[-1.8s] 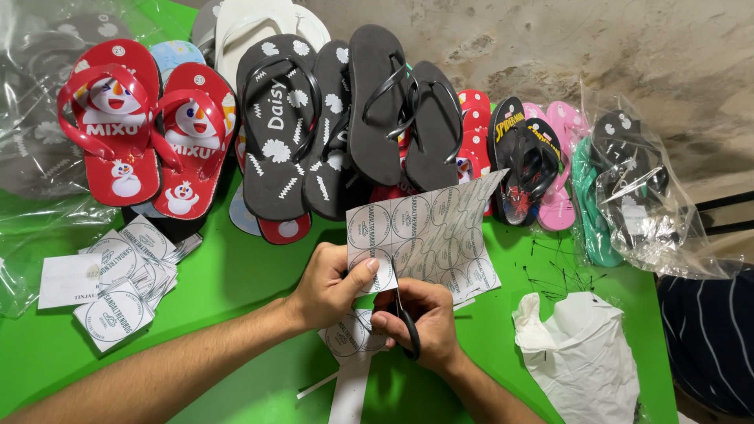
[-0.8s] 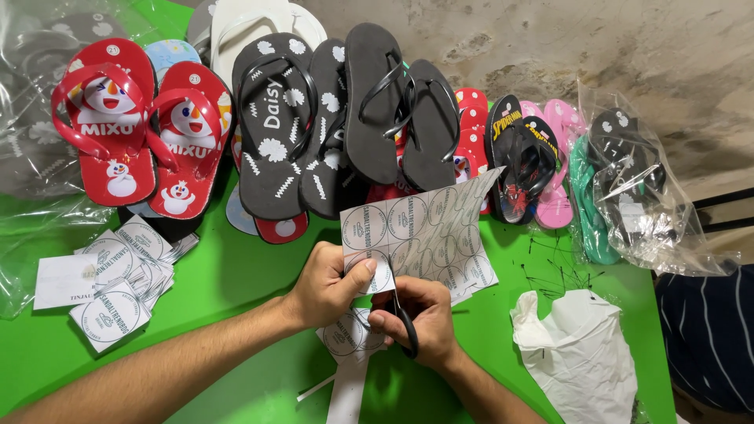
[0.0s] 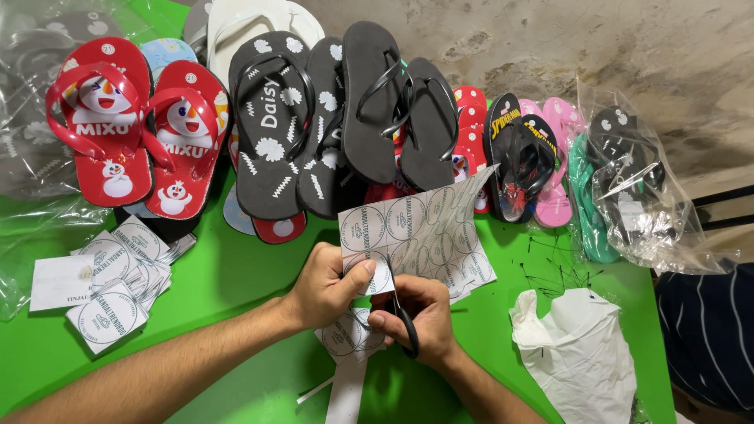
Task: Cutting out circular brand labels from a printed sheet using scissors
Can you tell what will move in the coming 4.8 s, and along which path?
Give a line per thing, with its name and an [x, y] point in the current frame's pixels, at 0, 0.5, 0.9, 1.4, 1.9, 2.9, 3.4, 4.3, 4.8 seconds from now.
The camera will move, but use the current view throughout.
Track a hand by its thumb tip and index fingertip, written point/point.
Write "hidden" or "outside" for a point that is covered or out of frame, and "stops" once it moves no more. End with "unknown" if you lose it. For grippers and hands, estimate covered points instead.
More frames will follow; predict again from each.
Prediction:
left hand: [373, 263]/[342, 287] [374, 264]/[343, 288] [374, 266]/[345, 289] [366, 249]/[345, 280] [367, 251]/[344, 281] [369, 252]/[346, 282] [370, 254]/[346, 282] [369, 253]/[347, 282] [372, 255]/[359, 275]
right hand: [370, 316]/[374, 303] [369, 316]/[373, 303] [367, 317]/[371, 303] [365, 317]/[372, 308] [369, 315]/[372, 305] [367, 317]/[369, 301] [368, 315]/[369, 299] [365, 316]/[370, 301] [376, 305]/[396, 297]

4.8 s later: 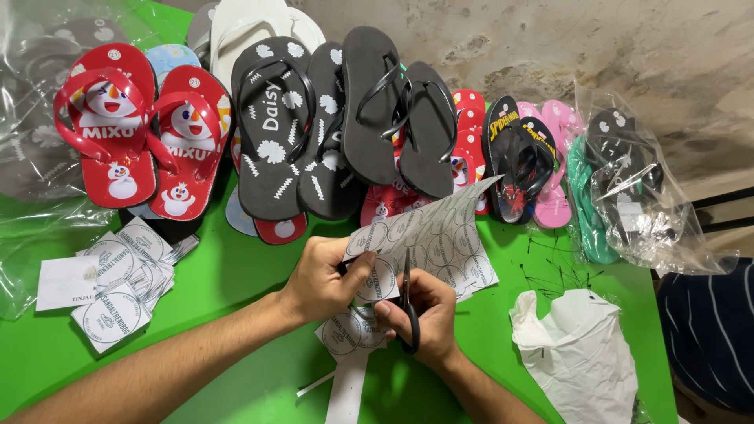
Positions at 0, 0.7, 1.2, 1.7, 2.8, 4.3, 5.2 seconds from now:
black-handled scissors: [406, 303] [398, 311] [392, 314] stops
small square cut label: [376, 280] [364, 311] hidden hidden hidden hidden hidden
left hand: [372, 254]/[359, 275] [371, 250]/[361, 262] [367, 237]/[343, 264] [374, 244]/[358, 272] [382, 265]/[355, 285] [382, 263]/[365, 283] [381, 263]/[364, 285]
right hand: [376, 305]/[395, 297] [369, 317]/[384, 307] [360, 317]/[371, 303] [371, 326]/[372, 310] [373, 324]/[372, 304] [370, 320]/[373, 307] [366, 320]/[374, 310]

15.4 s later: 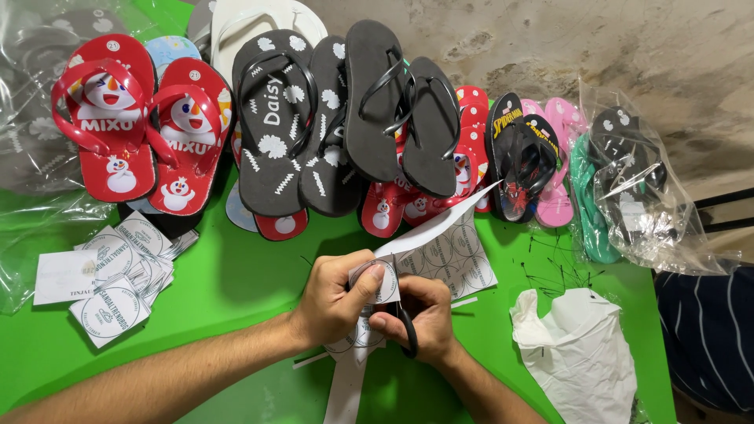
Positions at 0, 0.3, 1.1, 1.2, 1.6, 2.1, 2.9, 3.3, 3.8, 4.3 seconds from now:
black-handled scissors: [399, 307] [399, 308] [399, 303] [403, 301] [430, 293] [431, 293] [428, 301] [422, 304] [423, 331] [410, 311]
printed sheet of circular labels: [437, 251] [436, 250] [432, 251] [432, 251] [432, 251] [432, 251] [448, 276] [450, 283] [460, 297] [490, 160]
left hand: [379, 267]/[355, 293] [379, 268]/[355, 292] [378, 266]/[357, 290] [377, 261]/[367, 285] [371, 278]/[338, 283] [362, 282]/[332, 269] [380, 253]/[386, 240] [388, 257]/[393, 236] [387, 274]/[392, 270] [386, 227]/[391, 223]
right hand: [374, 319]/[379, 301] [373, 319]/[379, 300] [370, 315]/[384, 308] [374, 310]/[390, 303] [405, 286]/[413, 286] [404, 285]/[414, 285] [399, 294]/[413, 292] [393, 299]/[406, 296] [393, 328]/[408, 320] [379, 311]/[393, 302]

